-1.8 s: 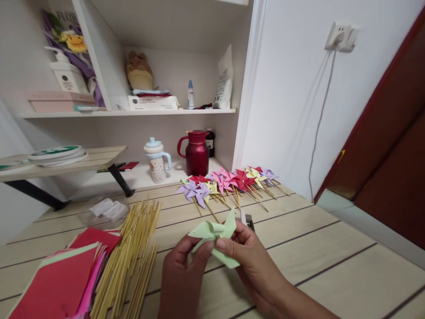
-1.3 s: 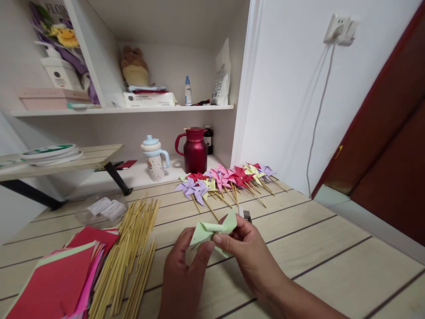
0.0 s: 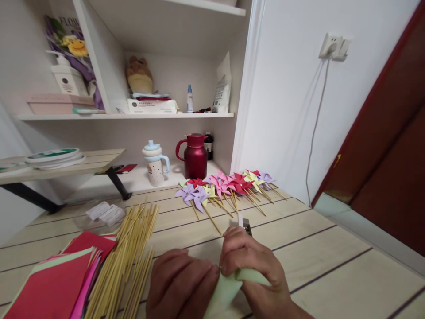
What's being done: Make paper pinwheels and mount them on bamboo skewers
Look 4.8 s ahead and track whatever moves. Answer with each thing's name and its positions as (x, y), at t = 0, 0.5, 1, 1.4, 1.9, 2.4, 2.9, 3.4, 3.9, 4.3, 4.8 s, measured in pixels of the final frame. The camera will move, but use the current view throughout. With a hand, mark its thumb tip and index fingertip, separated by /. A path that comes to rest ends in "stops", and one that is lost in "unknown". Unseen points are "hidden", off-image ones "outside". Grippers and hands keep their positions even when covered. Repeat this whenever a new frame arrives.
light green paper pinwheel: (228, 284) (215, 239) (223, 274) (228, 283) (230, 285) (217, 236) (217, 227) (235, 215) (219, 231) (216, 235) (216, 236)
left hand: (209, 294)/(217, 276) (212, 251)/(210, 248) (201, 269)/(211, 264) (200, 276)/(213, 265) (195, 275)/(215, 268) (210, 247)/(201, 230) (191, 239)/(197, 243) outside outside (107, 305)/(113, 312) (110, 304)/(107, 315)
right hand: (234, 274)/(223, 280) (215, 249)/(217, 235) (224, 264)/(227, 269) (230, 275)/(225, 270) (233, 272)/(225, 277) (215, 238)/(212, 227) (217, 229)/(219, 224) (231, 217)/(235, 215) (217, 232)/(218, 226) (216, 235)/(216, 228) (214, 236)/(215, 231)

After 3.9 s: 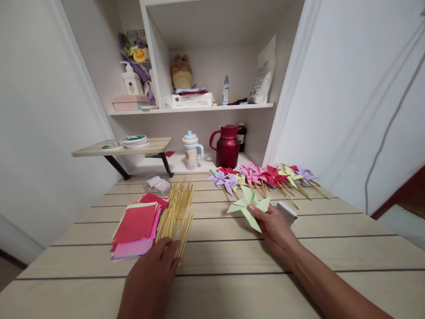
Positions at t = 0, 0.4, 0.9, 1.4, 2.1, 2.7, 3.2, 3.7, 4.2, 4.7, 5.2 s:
light green paper pinwheel: (248, 206) (246, 209) (246, 209) (246, 207) (249, 207) (250, 205) (257, 200) (267, 195) (257, 199) (259, 196) (263, 195)
bamboo skewer: hidden hidden hidden hidden (174, 221) (210, 237) (230, 229) (233, 223) (236, 216) (240, 218) (239, 221)
left hand: (170, 253)/(178, 248) (170, 232)/(172, 239) (170, 234)/(168, 240) (169, 230)/(168, 235) (171, 230)/(167, 243) (206, 232)/(219, 233) (228, 227)/(230, 227) (228, 219)/(230, 223) (231, 217)/(232, 221) (237, 224)/(239, 224) (234, 219)/(236, 224)
right hand: (247, 206)/(248, 204) (246, 208)/(246, 204) (244, 208)/(245, 205) (245, 208)/(245, 205) (249, 206)/(249, 203) (252, 206)/(249, 201) (258, 201)/(257, 198) (268, 195)/(266, 192) (257, 199)/(258, 196) (260, 196)/(263, 196) (263, 195)/(267, 193)

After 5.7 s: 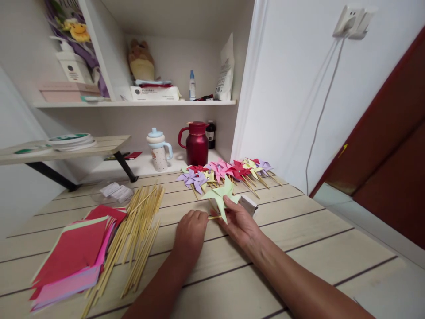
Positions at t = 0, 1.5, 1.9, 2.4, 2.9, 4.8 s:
light green paper pinwheel: (222, 195) (217, 223) (220, 229) stops
bamboo skewer: (210, 218) (196, 206) (196, 206) (209, 215) (213, 216) hidden
left hand: (205, 220)/(209, 222) (196, 208)/(196, 201) (200, 208)/(197, 223) (213, 218)/(216, 224) (216, 216)/(218, 228) unknown
right hand: (222, 197)/(224, 197) (229, 217)/(217, 217) (224, 218)/(220, 220) (218, 223)/(220, 222) (221, 222)/(221, 223) (224, 222)/(222, 224)

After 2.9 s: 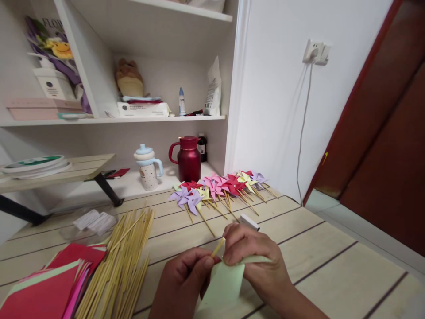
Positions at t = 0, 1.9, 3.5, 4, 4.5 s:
bamboo skewer: (214, 253) hidden hidden (223, 260) hidden

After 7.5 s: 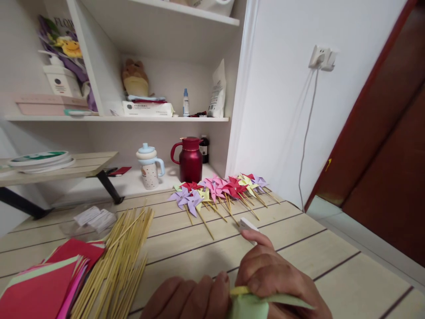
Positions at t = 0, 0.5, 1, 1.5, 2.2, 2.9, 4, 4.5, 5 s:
light green paper pinwheel: (252, 306) (248, 301) (243, 302) (225, 241) (204, 221) (179, 220) (172, 217) (175, 215) (194, 196)
bamboo skewer: hidden hidden hidden (198, 250) (196, 254) (186, 249) (190, 247) (190, 242) (204, 226)
right hand: (258, 301)/(251, 296) (253, 290)/(253, 275) (251, 281)/(240, 288) (226, 240)/(234, 236) (261, 206)/(248, 199) (186, 268)/(190, 279) (194, 264)/(207, 282) (196, 261)/(204, 284) (204, 242)/(208, 262)

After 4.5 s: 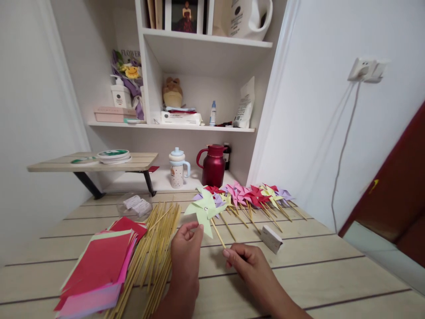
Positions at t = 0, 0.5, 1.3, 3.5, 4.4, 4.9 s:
light green paper pinwheel: (206, 209) (223, 196) (213, 206) (273, 171) (290, 189) (288, 193)
bamboo skewer: (218, 234) (231, 223) (222, 230) (276, 204) (301, 209) (302, 211)
left hand: (203, 224)/(199, 225) (225, 234)/(224, 240) (228, 235)/(232, 243) (212, 224)/(211, 230) (216, 231)/(217, 236) (218, 230)/(218, 236)
right hand: (225, 250)/(230, 272) (232, 236)/(234, 254) (224, 243)/(228, 265) (276, 213)/(274, 221) (306, 219)/(305, 226) (307, 223)/(312, 223)

